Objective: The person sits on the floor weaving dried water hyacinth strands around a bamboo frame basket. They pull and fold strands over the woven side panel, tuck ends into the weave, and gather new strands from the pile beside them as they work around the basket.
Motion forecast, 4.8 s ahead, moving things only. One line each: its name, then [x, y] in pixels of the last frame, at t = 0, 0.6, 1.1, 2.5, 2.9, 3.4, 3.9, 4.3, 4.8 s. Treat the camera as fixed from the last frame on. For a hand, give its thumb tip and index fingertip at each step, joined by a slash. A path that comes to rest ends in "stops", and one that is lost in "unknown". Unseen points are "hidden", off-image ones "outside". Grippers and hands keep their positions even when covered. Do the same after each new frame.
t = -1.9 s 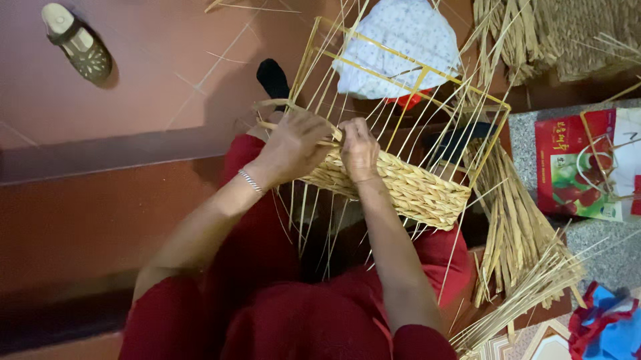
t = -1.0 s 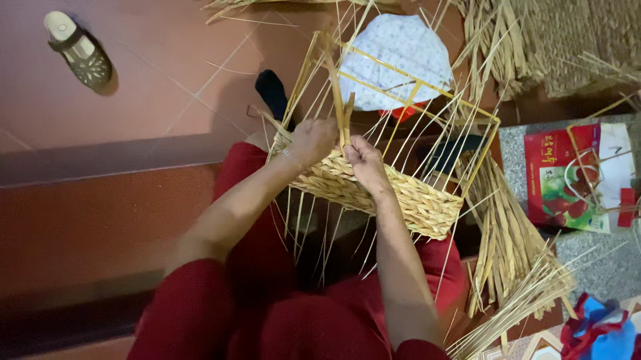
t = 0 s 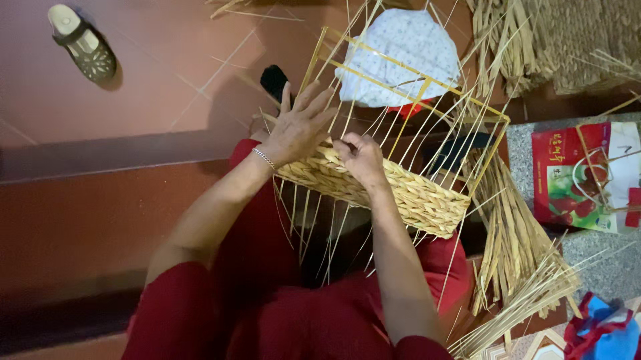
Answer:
woven basket with yellow frame: [391, 172] [387, 175] [384, 173] [388, 167] [388, 168] [389, 172] [376, 170] stops
dried water hyacinth strand: [316, 125] [319, 145] [303, 127] [302, 78] [278, 76] [289, 138] [241, 144] [192, 124] [245, 153]
left hand: [322, 133]/[330, 113] [298, 148]/[295, 143] [302, 154]/[302, 143] [315, 89]/[321, 93] [302, 95]/[309, 81] [301, 127]/[284, 117] [291, 126]/[280, 127] [284, 116]/[276, 112] [271, 135]/[279, 120]
right hand: [339, 147]/[342, 145] [342, 140]/[344, 139] [338, 138]/[335, 131] [341, 136]/[340, 133] [333, 140]/[330, 135] [346, 140]/[347, 130] [446, 201]/[471, 197] [453, 198]/[463, 194] [455, 191]/[465, 196]

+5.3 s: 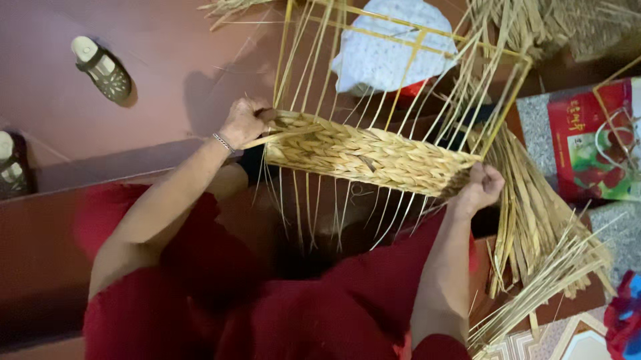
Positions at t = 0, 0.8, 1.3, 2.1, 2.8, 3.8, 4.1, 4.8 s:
woven basket with yellow frame: [383, 143] [379, 133] stops
dried water hyacinth strand: [262, 140] [261, 152] [245, 124] [306, 80] [208, 64] [221, 139] [271, 128] [300, 74]
left hand: [273, 113]/[274, 113] [274, 120]/[264, 93] [280, 140]/[285, 130] [312, 104]/[308, 102] [289, 98]/[291, 87] [279, 135]/[271, 128] [258, 134]/[261, 123] [311, 108]/[302, 96]
right hand: [478, 163]/[487, 167] [439, 124]/[441, 120] [319, 131]/[311, 121] [321, 119]/[325, 120] [310, 120]/[311, 116] [304, 110]/[304, 105] [310, 125]/[306, 120] [315, 116]/[315, 112]

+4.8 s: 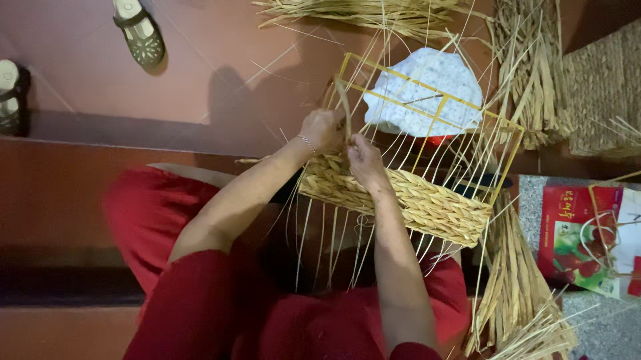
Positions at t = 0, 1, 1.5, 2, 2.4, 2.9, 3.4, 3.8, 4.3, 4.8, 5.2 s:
dried water hyacinth strand: [345, 105] [277, 123] [292, 130] [283, 71] [318, 81] [291, 135] [307, 150] [305, 152] [307, 129] [278, 96] [375, 108]
left hand: [345, 138]/[339, 125] [302, 138]/[285, 142] [308, 175]/[287, 161] [305, 128]/[315, 121] [327, 129]/[322, 123] [299, 131]/[291, 134] [315, 134]/[318, 133] [317, 128]/[322, 123] [310, 121]/[312, 105] [275, 80]/[292, 89] [328, 123]/[327, 107]
right hand: [349, 148]/[349, 144] [335, 139]/[338, 142] [331, 139]/[332, 127] [325, 142]/[328, 139] [334, 142]/[338, 135] [334, 134]/[340, 128] [325, 132]/[325, 128] [310, 140]/[319, 141] [369, 158]/[366, 154] [347, 155]/[346, 149] [335, 128]/[334, 122]

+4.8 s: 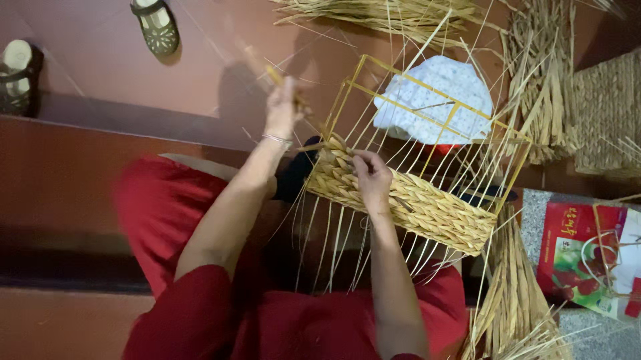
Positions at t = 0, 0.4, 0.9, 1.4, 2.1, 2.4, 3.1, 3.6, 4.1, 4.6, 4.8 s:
woven basket with yellow frame: [411, 184] [411, 184] [410, 182] [411, 182] [411, 183] [411, 182] [410, 184] [390, 194] stops
dried water hyacinth strand: [292, 95] [388, 114] [384, 125] [387, 127] [386, 127] [390, 120] [345, 127] [338, 150] [379, 126] [380, 123] [388, 128]
long dried water hyacinth strand: hidden hidden hidden hidden hidden hidden hidden hidden [494, 301] [498, 304] [529, 310]
left hand: [291, 79]/[306, 89] [341, 126]/[341, 109] [315, 136]/[315, 140] [326, 126]/[322, 120] [331, 130]/[331, 128] [335, 136]/[338, 127] [337, 132]/[333, 120] [306, 149]/[306, 138] [301, 146]/[298, 139] [303, 142]/[302, 138] [309, 143]/[307, 138]
right hand: [357, 159]/[356, 152] [347, 130]/[346, 124] [349, 132]/[346, 129] [349, 132]/[346, 131] [355, 142]/[352, 124] [360, 134]/[360, 123] [356, 131]/[362, 118] [404, 174]/[409, 167] [478, 302]/[483, 306] [504, 316]/[503, 323] [566, 356]/[560, 359]

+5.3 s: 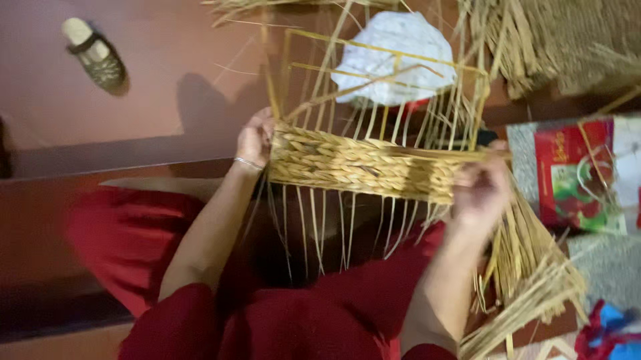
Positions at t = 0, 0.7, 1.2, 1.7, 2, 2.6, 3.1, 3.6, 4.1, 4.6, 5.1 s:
dried water hyacinth strand: [351, 90] [329, 97] [314, 95] [332, 98] [331, 100] [319, 104] [329, 134] [329, 130] hidden hidden hidden
long dried water hyacinth strand: [441, 155] [365, 59] [332, 90] [283, 104] [293, 105] [311, 107] [345, 137] [339, 131] [274, 77] [353, 97] [371, 86]
left hand: [269, 114]/[275, 108] [279, 109]/[290, 109] [250, 108]/[252, 107] [105, 85]/[129, 77] [269, 92]/[269, 90] [273, 106]/[276, 101] [280, 112]/[277, 106] [277, 113]/[276, 108] [290, 110]/[284, 91] [300, 122]/[305, 115] [294, 118]/[291, 111]
right hand: [489, 167]/[498, 153] [349, 67]/[353, 63] [341, 75]/[343, 76] [382, 77]/[377, 79] [372, 81]/[368, 84] [345, 79]/[354, 78] [378, 147]/[380, 146] [384, 129]/[385, 130] [309, 109]/[305, 90] [294, 113]/[280, 101] [327, 113]/[319, 103]

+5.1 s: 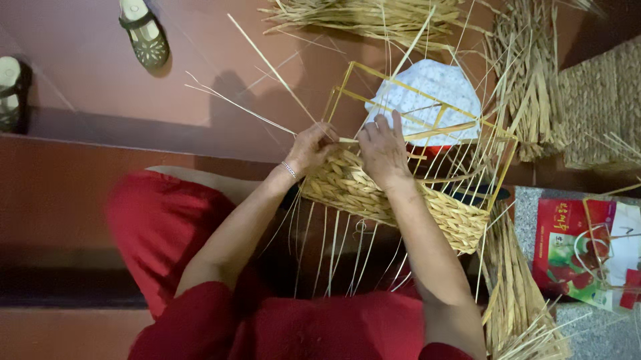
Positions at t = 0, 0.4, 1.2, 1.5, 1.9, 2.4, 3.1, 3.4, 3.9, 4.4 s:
long dried water hyacinth strand: [416, 135] [403, 156] [379, 167] [390, 174] [375, 167] [353, 86] [368, 76] [392, 109] [403, 143] [395, 181]
left hand: [335, 146]/[334, 139] [336, 154]/[334, 147] [339, 140]/[344, 130] [343, 136]/[346, 137] [349, 140]/[351, 139] [339, 135]/[340, 130] [348, 153]/[358, 146] [347, 153]/[343, 148] [346, 144]/[342, 134] [347, 143]/[353, 126]
right hand: [368, 149]/[364, 138] [351, 142]/[363, 150] [396, 169]/[412, 162] [371, 185]/[371, 174] [383, 179]/[381, 173] [362, 147]/[363, 135] [351, 152]/[346, 142] [361, 154]/[369, 149] [359, 167]/[374, 173] [436, 191]/[454, 194]

